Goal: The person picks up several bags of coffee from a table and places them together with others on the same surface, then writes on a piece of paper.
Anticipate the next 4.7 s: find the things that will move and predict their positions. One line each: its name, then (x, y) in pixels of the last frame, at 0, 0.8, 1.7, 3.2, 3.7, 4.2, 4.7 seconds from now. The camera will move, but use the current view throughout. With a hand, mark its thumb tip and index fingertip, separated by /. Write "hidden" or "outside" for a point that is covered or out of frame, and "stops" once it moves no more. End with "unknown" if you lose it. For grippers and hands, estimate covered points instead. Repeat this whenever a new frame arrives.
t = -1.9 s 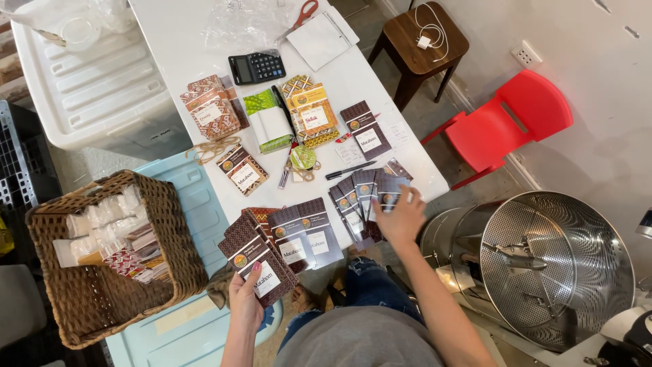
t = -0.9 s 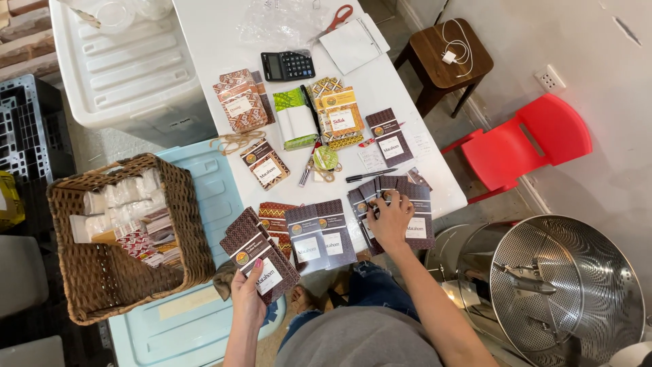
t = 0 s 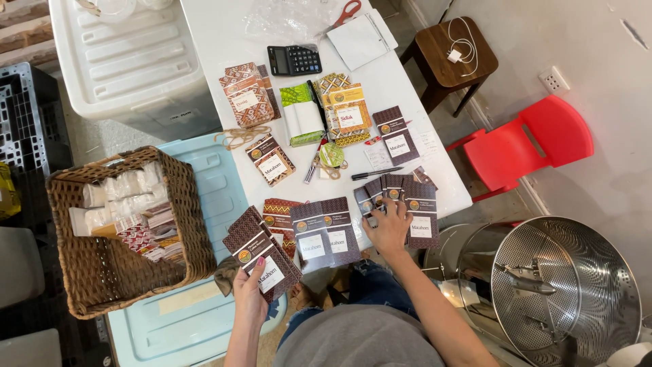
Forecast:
stack of dark brown coffee bags: (262, 256) (249, 264) (245, 267) (287, 248) (291, 239) (281, 245) (291, 239)
fanned bunch of dark brown coffee bags: (398, 210) (398, 210) (398, 210) (398, 210) (393, 210) (387, 216) (336, 232)
left hand: (263, 260)/(259, 252) (252, 269)/(248, 261) (248, 279)/(245, 269) (287, 252)/(284, 243) (293, 243)/(287, 234) (283, 251)/(280, 243) (293, 239)/(289, 234)
right hand: (363, 218)/(373, 213) (341, 230)/(341, 231) (318, 246)/(315, 242) (434, 217)/(451, 225) (398, 221)/(420, 225) (390, 228)/(394, 229) (333, 248)/(346, 246)

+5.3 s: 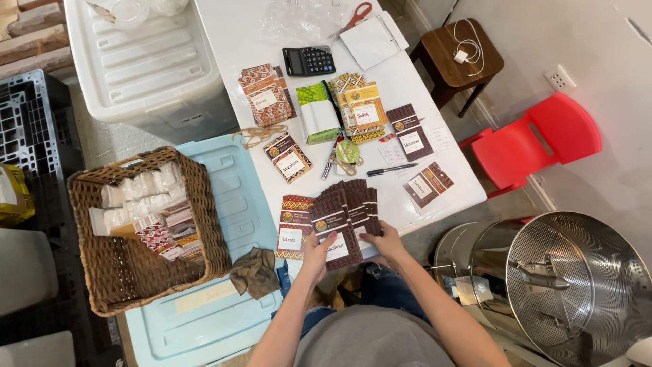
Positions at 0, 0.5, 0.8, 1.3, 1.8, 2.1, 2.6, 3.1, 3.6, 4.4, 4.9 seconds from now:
stack of dark brown coffee bags: (336, 229) (362, 221) (369, 210) (371, 217) (371, 216) (372, 220) (372, 222) (383, 204) (449, 212) (433, 207) (429, 206)
black pen: (391, 168) (391, 168) (391, 168) (391, 168) (391, 168) (391, 168) (391, 168) (387, 169) (455, 150) (443, 152) (442, 154)
left hand: (339, 236)/(333, 222) (345, 220)/(338, 206) (369, 223)/(334, 190) (367, 230)/(360, 210) (376, 229)/(355, 199) (374, 234)/(355, 201) (373, 230)/(362, 210) (392, 214)/(381, 198) (445, 228)/(441, 207) (433, 225)/(429, 201) (431, 224)/(426, 203)
right hand: (356, 237)/(364, 225) (368, 237)/(371, 221) (376, 225)/(383, 193) (373, 232)/(378, 203) (375, 215)/(374, 204) (376, 213)/(373, 193) (379, 215)/(370, 211) (405, 167)/(401, 161) (436, 137)/(435, 153) (421, 143)/(436, 156) (422, 143)/(435, 156)

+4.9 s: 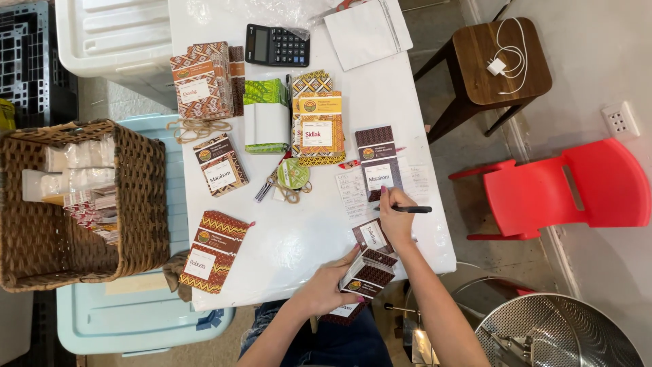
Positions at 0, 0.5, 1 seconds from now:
black pen: (404, 209) (405, 210) (431, 196)
left hand: (361, 300)/(368, 267) (361, 299)/(364, 251) (359, 300)/(362, 255)
right hand: (384, 188)/(395, 210) (387, 189)/(396, 211) (440, 180)/(418, 166)

